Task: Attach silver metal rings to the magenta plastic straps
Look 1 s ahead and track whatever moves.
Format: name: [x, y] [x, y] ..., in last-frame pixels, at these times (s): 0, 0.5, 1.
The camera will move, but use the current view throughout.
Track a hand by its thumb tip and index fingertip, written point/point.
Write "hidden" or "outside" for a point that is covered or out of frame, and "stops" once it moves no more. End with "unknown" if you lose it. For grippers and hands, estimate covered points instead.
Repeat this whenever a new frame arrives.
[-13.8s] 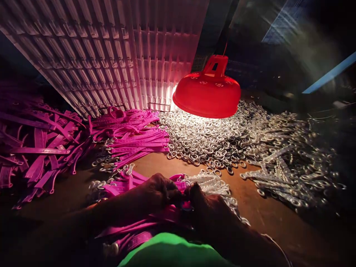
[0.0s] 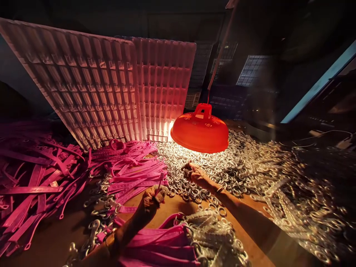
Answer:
magenta plastic strap: [130, 210] [171, 209] [163, 190]
silver metal ring: [184, 168] [179, 176] [173, 185]
left hand: [167, 192]/[167, 196] [165, 207]/[174, 199] [169, 192]/[168, 200]

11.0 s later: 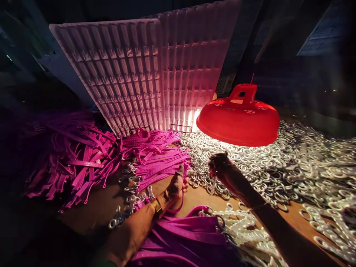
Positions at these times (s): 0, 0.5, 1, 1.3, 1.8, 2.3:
magenta plastic strap: [182, 199] [188, 205] [186, 210] [181, 205] outside outside
silver metal ring: [212, 171] [204, 177] [205, 180] [205, 177] hidden hidden
left hand: [184, 165]/[192, 176] [196, 176]/[192, 183] unknown
right hand: [212, 159]/[212, 160] [204, 176]/[206, 181] [202, 177]/[205, 182] [202, 182]/[201, 181] outside unknown

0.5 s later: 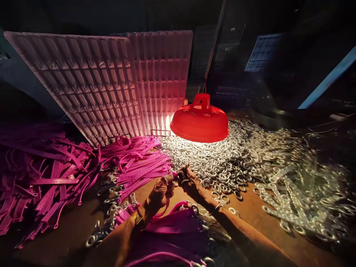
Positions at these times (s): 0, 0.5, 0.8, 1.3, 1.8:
magenta plastic strap: [167, 202] [166, 208] [160, 203] [190, 251] [182, 259]
right hand: [180, 173]/[182, 177] [179, 174]/[182, 179] [177, 178]/[177, 178] outside/[192, 262] unknown

